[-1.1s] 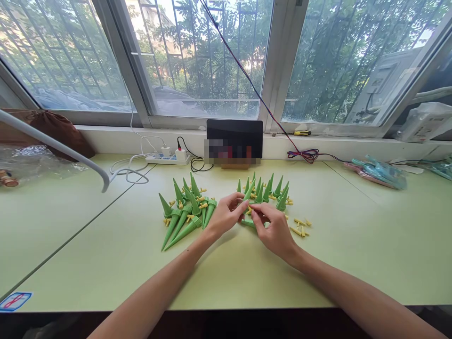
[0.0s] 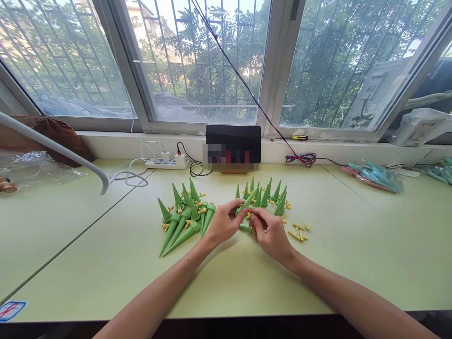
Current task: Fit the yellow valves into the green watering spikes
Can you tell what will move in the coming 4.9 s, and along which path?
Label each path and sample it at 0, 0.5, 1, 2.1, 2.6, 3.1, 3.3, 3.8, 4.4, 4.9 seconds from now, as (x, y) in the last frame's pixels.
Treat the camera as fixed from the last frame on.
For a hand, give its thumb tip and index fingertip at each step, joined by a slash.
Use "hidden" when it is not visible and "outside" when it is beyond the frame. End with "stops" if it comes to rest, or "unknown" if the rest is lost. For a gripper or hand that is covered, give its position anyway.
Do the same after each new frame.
green watering spike: (247, 202) (248, 201) (248, 202) (251, 204) (251, 206) (251, 205) (251, 206) (251, 205) (245, 212) (246, 214)
small yellow valve: (249, 216) (250, 216) hidden (249, 213) (251, 217) (250, 215) (251, 217) (258, 207) (254, 211) (255, 211)
left hand: (249, 210)/(249, 206) (249, 209)/(249, 207) (249, 209)/(249, 207) (252, 219)/(252, 205) (254, 220)/(253, 204) (254, 218)/(252, 203) (253, 220)/(254, 202) (255, 219)/(254, 196) (248, 204)/(244, 206) (250, 208)/(251, 202)
right hand: (253, 217)/(246, 216) (253, 214)/(246, 215) (252, 213)/(253, 221) (252, 214)/(250, 216) (251, 210)/(251, 222) (251, 210)/(251, 223) (251, 210)/(249, 224) (259, 207)/(259, 217) (254, 213)/(254, 222) (256, 212)/(257, 221)

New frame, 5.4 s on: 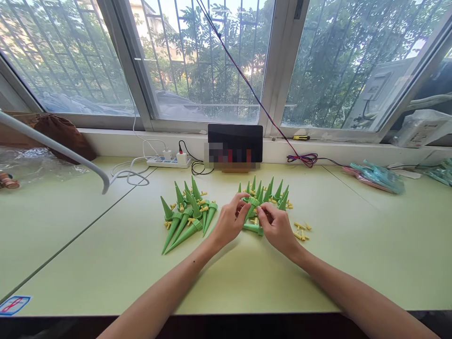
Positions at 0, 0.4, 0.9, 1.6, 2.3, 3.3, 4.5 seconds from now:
green watering spike: (250, 209) (246, 214) (248, 216) (246, 214) (249, 214) (257, 201) (253, 209)
left hand: (251, 204)/(251, 199) (245, 196)/(238, 221) (247, 198)/(241, 227) (247, 202)/(246, 226) (252, 210)/(249, 223) (255, 213)/(258, 208) (252, 201)/(254, 225)

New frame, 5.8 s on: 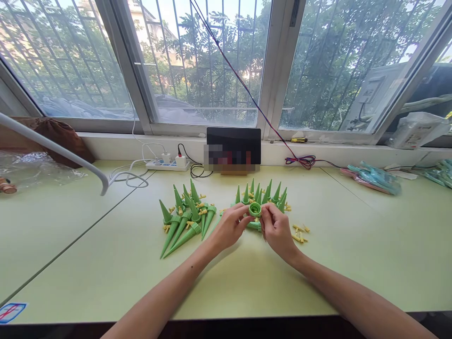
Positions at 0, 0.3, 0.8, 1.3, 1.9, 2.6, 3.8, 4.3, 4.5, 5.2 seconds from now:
left hand: (255, 216)/(254, 222) (249, 205)/(248, 218) (249, 203)/(253, 228) (253, 210)/(254, 223) (257, 217)/(253, 221) (252, 213)/(259, 207) (254, 214)/(254, 215) (254, 212)/(252, 220) (254, 212)/(254, 211) (254, 215)/(254, 213)
right hand: (262, 208)/(261, 219) (263, 208)/(263, 216) (258, 214)/(255, 221) (258, 213)/(256, 220) (260, 210)/(259, 219) (260, 206)/(260, 217) (257, 211)/(258, 220) (257, 213)/(258, 222) (254, 213)/(255, 220) (253, 218)/(256, 225)

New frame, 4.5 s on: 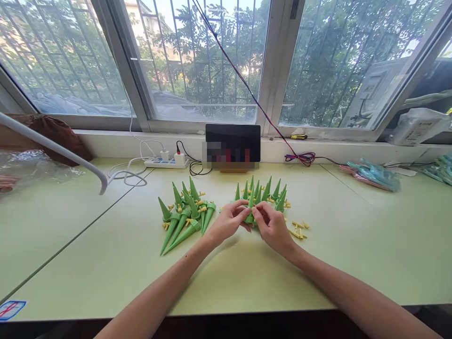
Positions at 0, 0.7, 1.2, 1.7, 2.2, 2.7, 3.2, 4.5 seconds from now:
green watering spike: (250, 208) (253, 204) (254, 204) (252, 205) (232, 189) (237, 198) (233, 218) (232, 229)
small yellow valve: (254, 209) hidden hidden hidden (188, 264) hidden hidden (248, 210)
left hand: (254, 209)/(253, 208) (254, 212)/(254, 210) (255, 212)/(254, 210) (254, 211)/(253, 209) (236, 192)/(237, 192) (243, 203)/(237, 201) (234, 216)/(240, 219) (244, 207)/(242, 215)
right hand: (253, 211)/(255, 217) (253, 215)/(256, 222) (253, 216)/(256, 223) (251, 214)/(256, 219) (225, 271)/(216, 261) (203, 273)/(189, 271) (239, 248)/(234, 257) (250, 213)/(248, 211)

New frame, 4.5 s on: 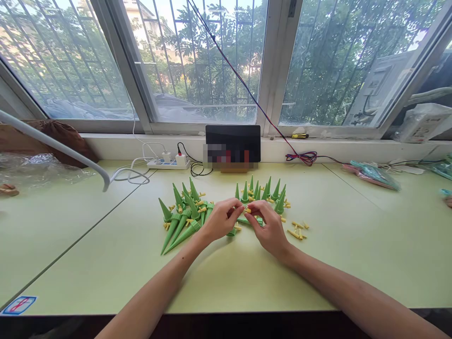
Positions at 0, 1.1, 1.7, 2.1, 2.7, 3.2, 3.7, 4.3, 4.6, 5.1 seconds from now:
green watering spike: (232, 230) (232, 231) hidden hidden (234, 222) (230, 204) (233, 205) (238, 203) stops
left hand: (244, 207)/(241, 215) (243, 209)/(238, 219) (246, 216)/(236, 226) (245, 220)/(236, 231) (242, 208)/(234, 221) (239, 202)/(233, 215) (241, 205)/(239, 214) (246, 206)/(240, 198) (249, 208)/(245, 213) (250, 210)/(247, 213)
right hand: (249, 214)/(247, 211) (250, 212)/(248, 214) (257, 208)/(255, 209) (254, 210)/(253, 212) (251, 213)/(250, 214) (249, 214)/(249, 215) (247, 216)/(247, 216) (248, 215)/(246, 216) stops

